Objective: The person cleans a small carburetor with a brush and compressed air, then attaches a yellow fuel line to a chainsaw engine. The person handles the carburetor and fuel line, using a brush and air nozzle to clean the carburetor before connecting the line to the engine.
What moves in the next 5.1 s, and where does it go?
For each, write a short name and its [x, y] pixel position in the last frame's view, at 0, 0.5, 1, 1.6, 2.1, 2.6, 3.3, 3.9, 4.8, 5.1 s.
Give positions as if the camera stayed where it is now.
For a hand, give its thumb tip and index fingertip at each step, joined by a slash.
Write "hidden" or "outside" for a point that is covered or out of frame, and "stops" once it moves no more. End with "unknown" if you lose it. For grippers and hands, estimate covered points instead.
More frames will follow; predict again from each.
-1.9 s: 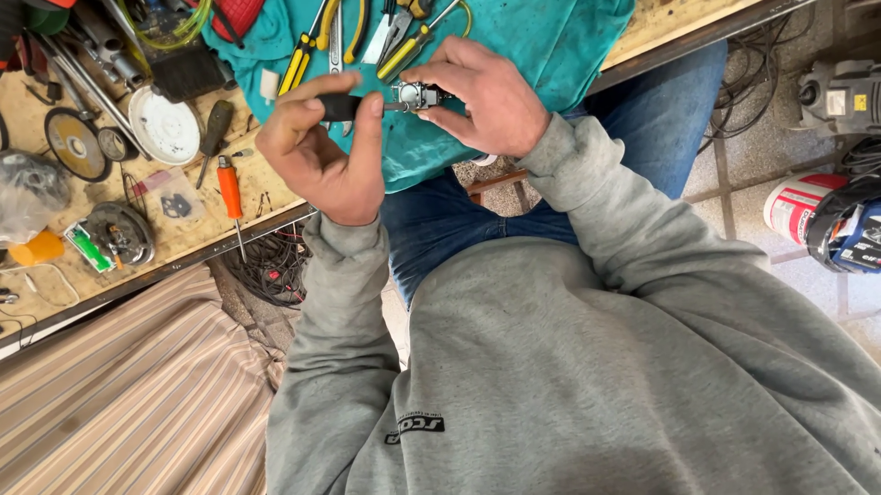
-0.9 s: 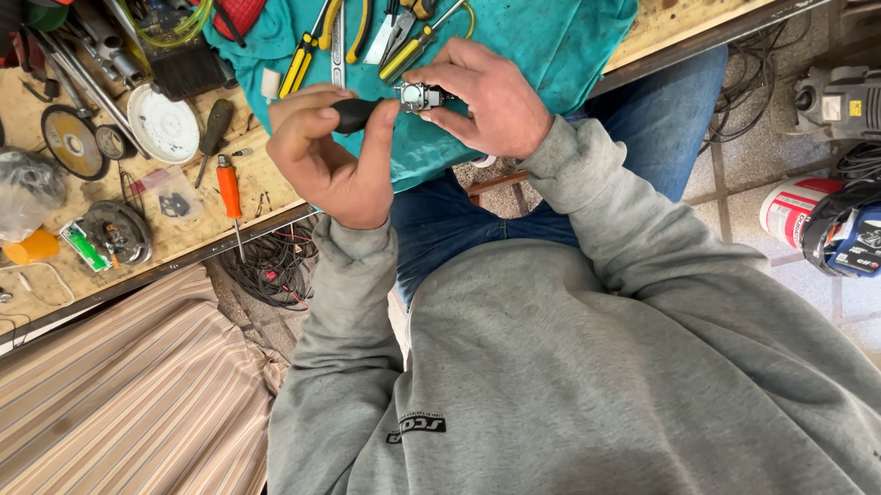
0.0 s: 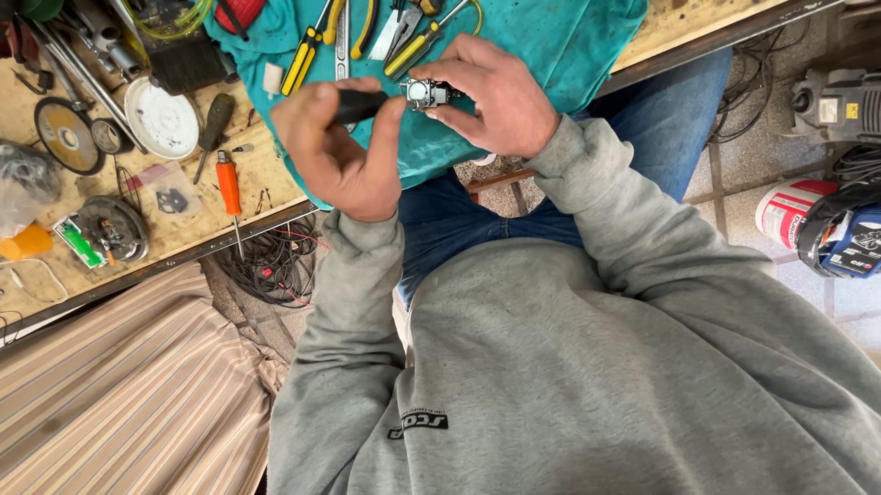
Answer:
black-handled screwdriver: [363, 104] [371, 98] [381, 94] [379, 101] [341, 71] [339, 69] [359, 82] [338, 74] [342, 87] [337, 76]
left hand: [403, 102]/[325, 89] [415, 91]/[351, 65] [409, 107]/[364, 46] [404, 112]/[384, 69] [374, 82]/[300, 31] [376, 78]/[298, 28] [400, 75]/[344, 28] [358, 84]/[320, 48] [320, 105]/[327, 60] [323, 60]/[299, 45]

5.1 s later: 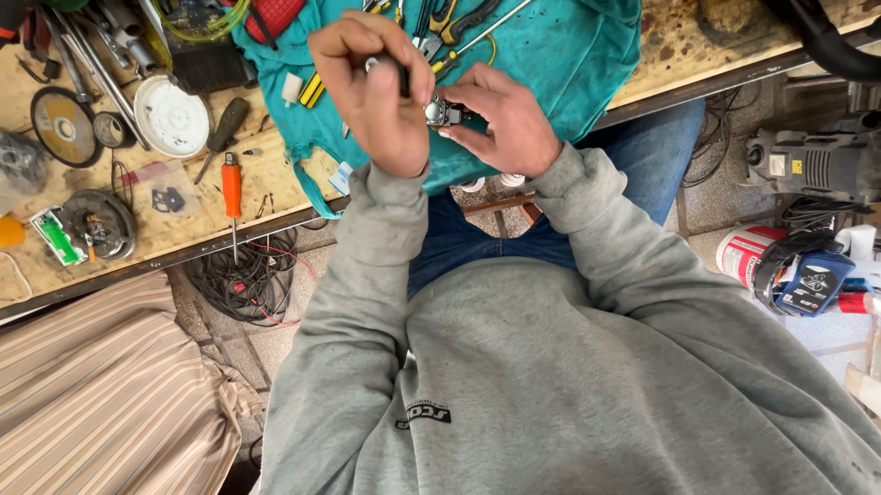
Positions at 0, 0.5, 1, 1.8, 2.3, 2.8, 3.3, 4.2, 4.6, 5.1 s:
black-handled screwdriver: [395, 77] [395, 75] [383, 69] [402, 75] [403, 80] [406, 88] [381, 84] [338, 76] [336, 73] [376, 82]
left hand: [386, 62]/[368, 46] [363, 53]/[378, 26] [331, 61]/[375, 19] [349, 47]/[384, 51] [365, 46]/[403, 53] [376, 51]/[408, 70] [401, 55]/[423, 94] [261, 59]/[331, 52] [262, 55]/[334, 48] [341, 57]/[367, 50]

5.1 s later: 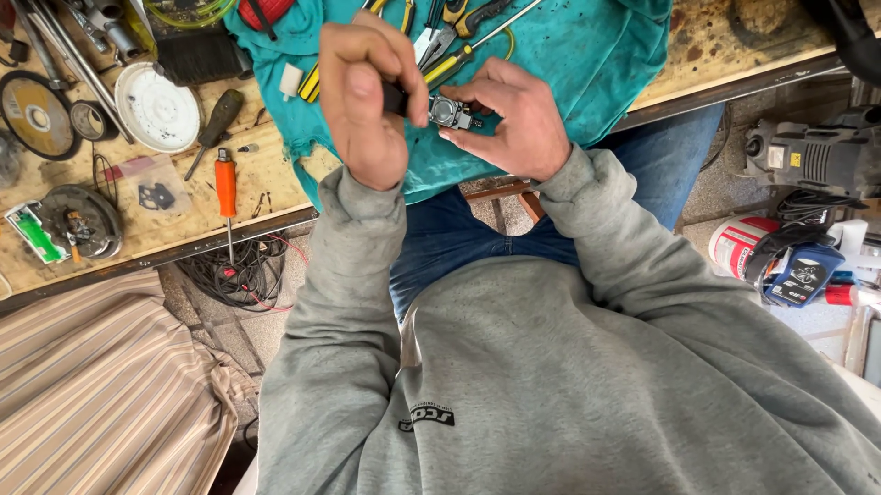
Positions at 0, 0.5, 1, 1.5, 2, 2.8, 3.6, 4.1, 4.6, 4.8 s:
left hand: [359, 73]/[383, 62] [339, 49]/[390, 73] [345, 71]/[395, 65] [345, 83]/[398, 70] [359, 106]/[393, 75] [352, 62]/[392, 65] [360, 71]/[393, 97] [367, 66]/[394, 87] [387, 88]/[412, 129] [362, 77]/[400, 96]

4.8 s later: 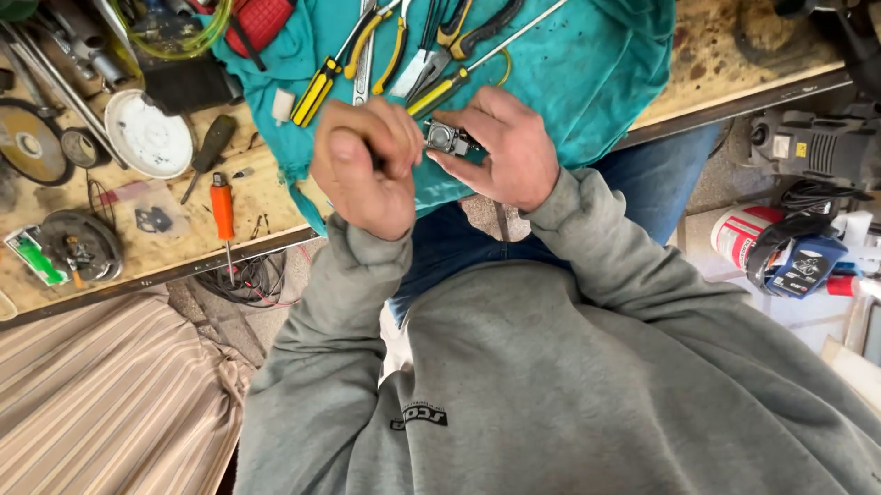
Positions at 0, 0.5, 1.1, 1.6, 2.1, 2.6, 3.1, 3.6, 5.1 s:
small metal carburetor: [445, 138] [443, 129] [443, 118] [443, 128] [443, 125] stops
black-handled screwdriver: [376, 159] [373, 163] [349, 110] [323, 111] [328, 106] [332, 93] [331, 91] [386, 118] [366, 103]
left hand: [339, 136]/[382, 144] [342, 151]/[385, 162] [312, 74]/[359, 108] [247, 89]/[328, 101] [237, 89]/[326, 98] [247, 71]/[334, 87] [244, 73]/[326, 68] [357, 107]/[399, 89] [319, 82]/[377, 101]
right hand: [432, 155]/[436, 117] [430, 143]/[435, 104] [431, 138]/[435, 100] [432, 148]/[427, 105] [434, 143]/[431, 104] [434, 143]/[432, 104] [435, 143]/[435, 104] stops

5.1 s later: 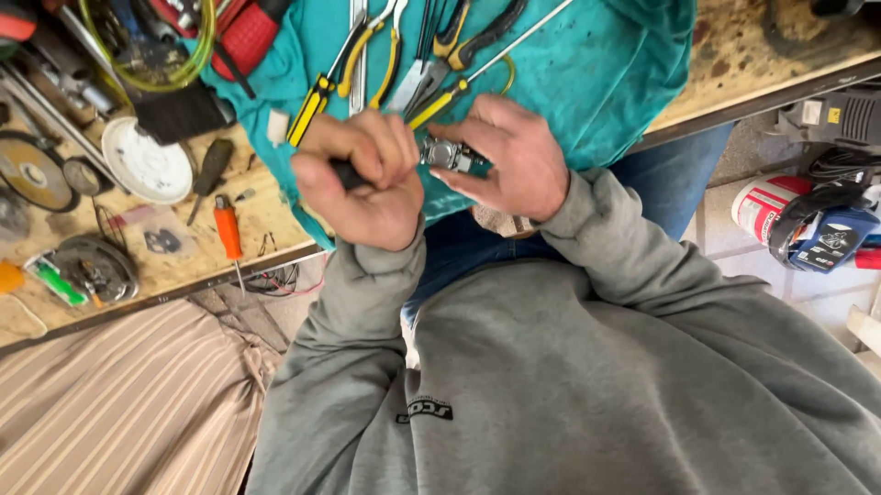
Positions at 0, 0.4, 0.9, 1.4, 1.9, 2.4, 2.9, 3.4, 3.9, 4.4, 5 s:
small metal carburetor: [446, 154] [441, 155] [441, 150] [446, 147] [450, 145] [440, 150] [445, 142] [438, 148] [435, 148] [443, 144] [443, 136]
black-handled screwdriver: [352, 173] [343, 158] [340, 191] [343, 184] [392, 191] [376, 246] [389, 187] [364, 195] [341, 203] [321, 210] [331, 45]
left hand: [301, 163]/[364, 166] [314, 142]/[356, 175] [279, 188]/[355, 176] [259, 191]/[344, 175] [351, 176]/[403, 174] [340, 236]/[388, 236] [343, 176]/[387, 174] [362, 207]/[397, 232] [408, 241]/[399, 252] [354, 202]/[352, 159] [342, 57]/[324, 1]
right hand: [437, 172]/[433, 133] [435, 169]/[430, 131] [439, 174]/[428, 125] [439, 170]/[432, 124] [442, 165]/[438, 122] [443, 172]/[432, 129] [444, 163]/[434, 120] [440, 171]/[428, 123] [446, 172]/[424, 123] [433, 170]/[431, 126] [435, 161]/[440, 114]

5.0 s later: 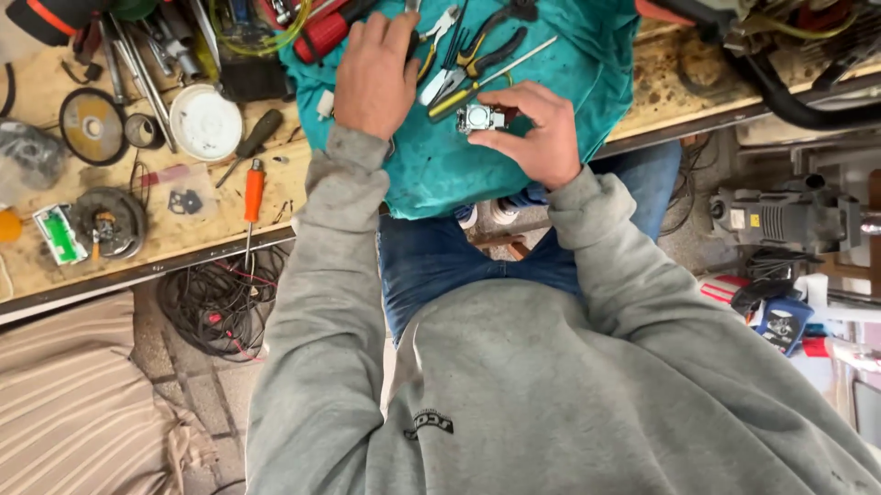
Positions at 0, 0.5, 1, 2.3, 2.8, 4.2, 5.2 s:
small metal carburetor: [480, 118] [494, 137] [484, 146] [482, 144] [486, 147] [483, 150] [494, 121]
black-handled screwdriver: [412, 41] [396, 72] stops
left hand: [408, 64]/[413, 15] [480, 182]/[477, 116] [485, 181]/[474, 132] [480, 187]/[458, 120] [485, 192]/[462, 119] [488, 199]/[461, 124] [493, 162]/[452, 119]
right hand: [470, 140]/[483, 99] [486, 173]/[527, 124] [495, 174]/[514, 141] [491, 181]/[517, 145] [495, 190]/[515, 128] [494, 187]/[519, 137] [503, 193]/[524, 82]

